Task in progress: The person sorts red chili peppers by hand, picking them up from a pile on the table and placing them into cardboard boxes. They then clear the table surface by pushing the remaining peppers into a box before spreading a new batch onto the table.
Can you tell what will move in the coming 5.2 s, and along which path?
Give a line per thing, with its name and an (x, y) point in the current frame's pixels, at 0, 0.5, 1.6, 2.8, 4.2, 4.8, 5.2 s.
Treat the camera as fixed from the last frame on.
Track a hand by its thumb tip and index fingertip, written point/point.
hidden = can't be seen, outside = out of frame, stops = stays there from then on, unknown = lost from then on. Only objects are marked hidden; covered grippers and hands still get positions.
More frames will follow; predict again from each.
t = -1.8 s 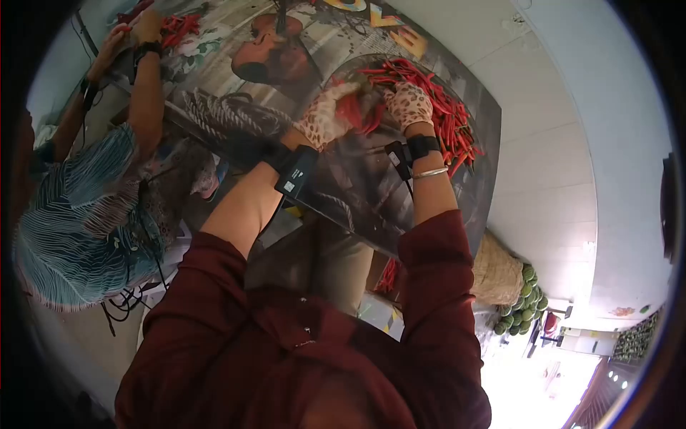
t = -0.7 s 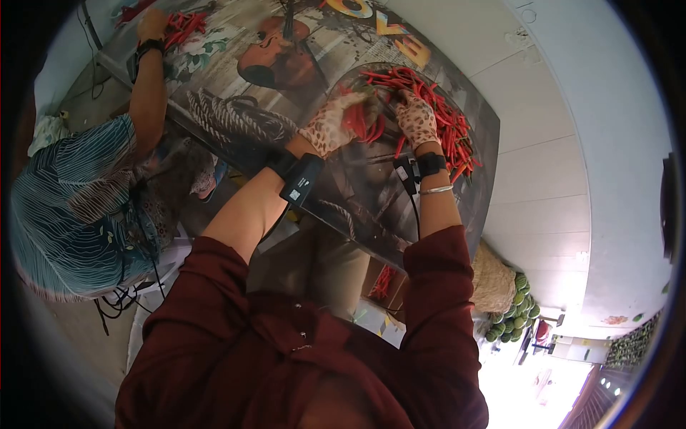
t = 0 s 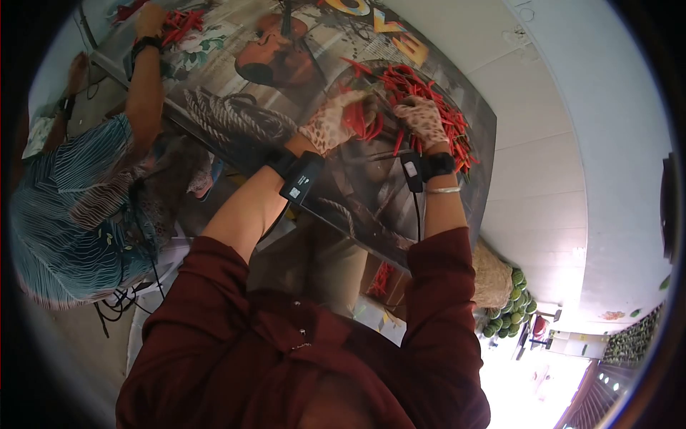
bunch of red chili peppers: (359, 118) (359, 119) (350, 113) (350, 111) (352, 112) (341, 105) (354, 113)
single red chili pepper: hidden (397, 135) (452, 312) hidden hidden hidden hidden
single red chili pepper: hidden hidden hidden hidden (440, 180) (467, 308) hidden
right hand: (396, 106)/(403, 102) (394, 143)/(408, 141) (449, 316)/(443, 313) (481, 254)/(480, 247) (444, 197)/(437, 198) (458, 321)/(454, 318) (450, 314)/(447, 311)

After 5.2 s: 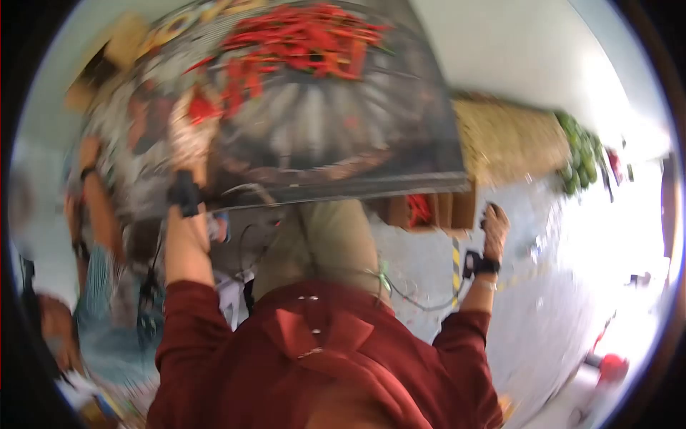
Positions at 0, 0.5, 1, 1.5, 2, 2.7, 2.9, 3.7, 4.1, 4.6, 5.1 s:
bunch of red chili peppers: (202, 107) (188, 115) (186, 117) (190, 117) (192, 116) (205, 118) (204, 119) (206, 115) (198, 120) stops
left hand: (190, 94)/(195, 86) (171, 100)/(179, 88) (169, 105)/(175, 95) (172, 104)/(180, 93) (174, 104)/(183, 93) (186, 104)/(197, 92) (185, 104)/(196, 91) (189, 102)/(195, 90) (180, 105)/(186, 97) stops
right hand: (491, 207)/(486, 204) (317, 103)/(313, 88) (225, 120)/(212, 106) (257, 85)/(263, 62) (262, 78)/(263, 36) (258, 88)/(251, 60) (246, 77)/(251, 51) (212, 128)/(201, 96) (235, 151)/(233, 126) (249, 111)/(249, 83) (246, 100)/(260, 85)

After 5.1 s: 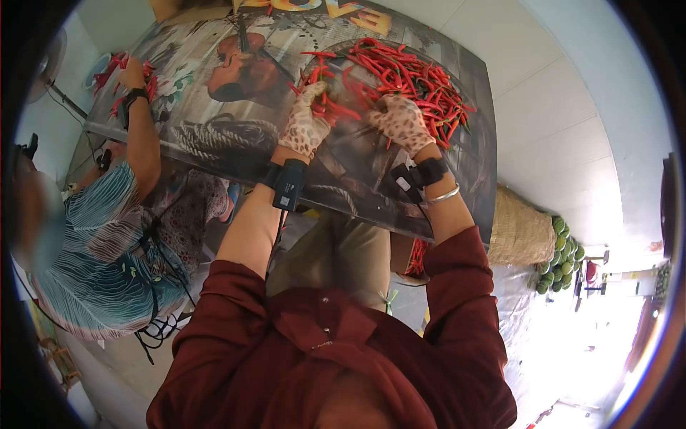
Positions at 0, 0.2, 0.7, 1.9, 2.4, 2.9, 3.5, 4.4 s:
bunch of red chili peppers: (325, 103) (333, 105) (342, 102) (388, 95) (443, 133) (490, 274) (453, 266) (422, 259)
left hand: (318, 86)/(321, 83) (326, 89)/(329, 86) (343, 100)/(352, 94) (321, 75)/(353, 76) (321, 77)/(346, 80) (318, 77)/(339, 77) stops
right hand: (370, 116)/(382, 110) (363, 97)/(370, 88) (334, 102)/(345, 84) (378, 102)/(377, 89) (444, 143)/(439, 133) (493, 273)/(495, 260) (451, 264)/(454, 259) (426, 273)/(430, 272)

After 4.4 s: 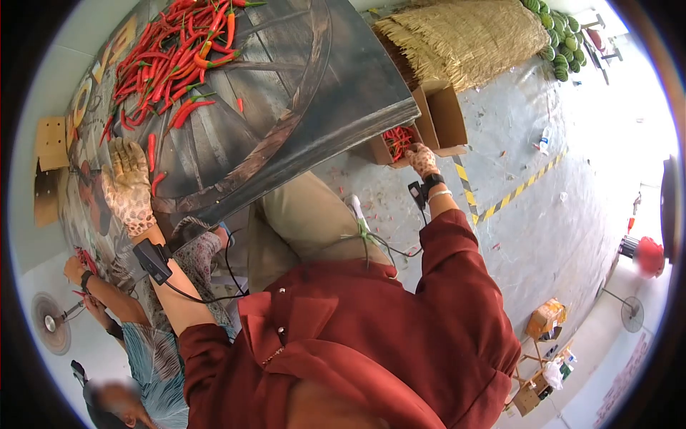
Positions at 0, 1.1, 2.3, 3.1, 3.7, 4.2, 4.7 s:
bunch of red chili peppers: hidden hidden (95, 132) (115, 114) (128, 115) (117, 128) (121, 122)
left hand: (104, 169)/(112, 143) (125, 214)/(125, 187) (95, 141)/(90, 139) (117, 124)/(108, 118) (135, 119)/(121, 111) (106, 138)/(103, 132) (131, 126)/(113, 122)
right hand: (405, 152)/(412, 146) (350, 183)/(348, 181) (217, 280)/(213, 279) (221, 277)/(218, 276) (236, 272)/(229, 270) (249, 273)/(244, 275) (235, 268)/(232, 274)

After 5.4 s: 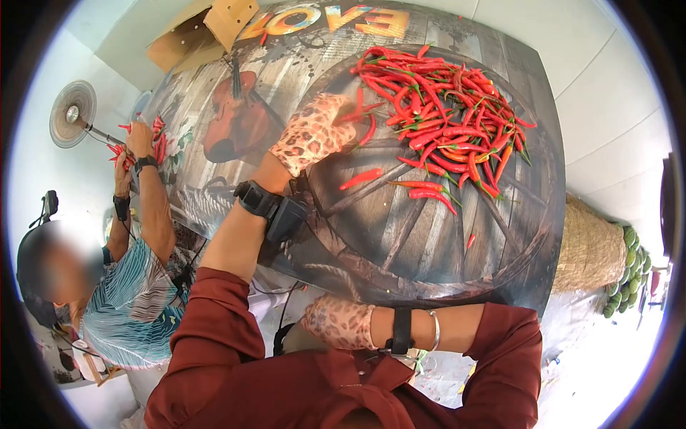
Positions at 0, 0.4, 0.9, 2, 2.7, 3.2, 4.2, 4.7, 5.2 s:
bunch of red chili peppers: (358, 114) (365, 121) (359, 129) (389, 96) (372, 116) (319, 95) (294, 117) (303, 140) (297, 147)
left hand: (349, 129)/(345, 104) (372, 140)/(359, 107) (362, 142)/(364, 122) (365, 104)/(389, 76) (362, 127)/(373, 94) (335, 96)/(336, 84) (303, 119)/(293, 96) (316, 152)/(307, 114) (307, 158)/(312, 128)
right hand: (325, 328)/(317, 321) (327, 323)/(319, 315) (322, 330)/(318, 328) (318, 323)/(310, 319) (315, 320)/(316, 321) (317, 328)/(317, 333) (328, 326)/(335, 331) (319, 323)/(317, 320) (319, 322)/(322, 320)

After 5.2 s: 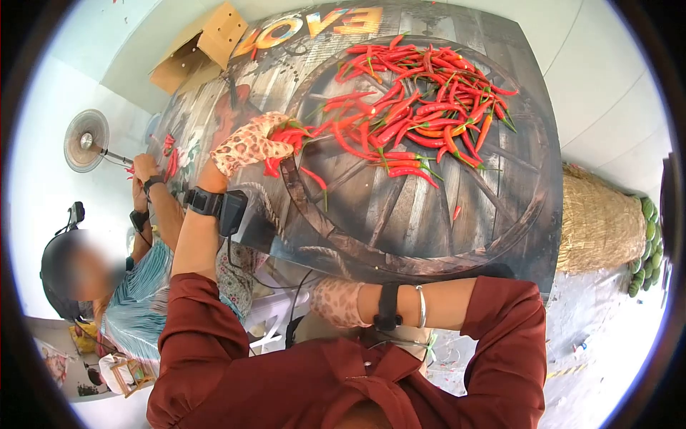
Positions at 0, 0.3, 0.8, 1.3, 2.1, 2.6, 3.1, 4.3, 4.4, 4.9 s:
bunch of red chili peppers: (284, 144) (283, 144) (298, 113) (342, 118) (302, 110) (275, 120) (290, 139) (232, 139) (247, 133) (289, 118)
left hand: (293, 152)/(297, 126) (288, 148)/(287, 128) (311, 113)/(309, 98) (351, 130)/(351, 97) (318, 100)/(314, 85) (275, 101)/(286, 86) (295, 120)/(307, 112) (214, 130)/(227, 120) (231, 123)/(241, 110) (283, 109)/(288, 101)
right hand: (325, 309)/(328, 308) (323, 309)/(327, 307) (324, 310)/(331, 314) (325, 308)/(330, 311) (324, 308)/(324, 305) (317, 277)/(313, 270) (303, 161)/(303, 142) (290, 161)/(296, 144) (291, 161)/(300, 144) (343, 137)/(327, 115)

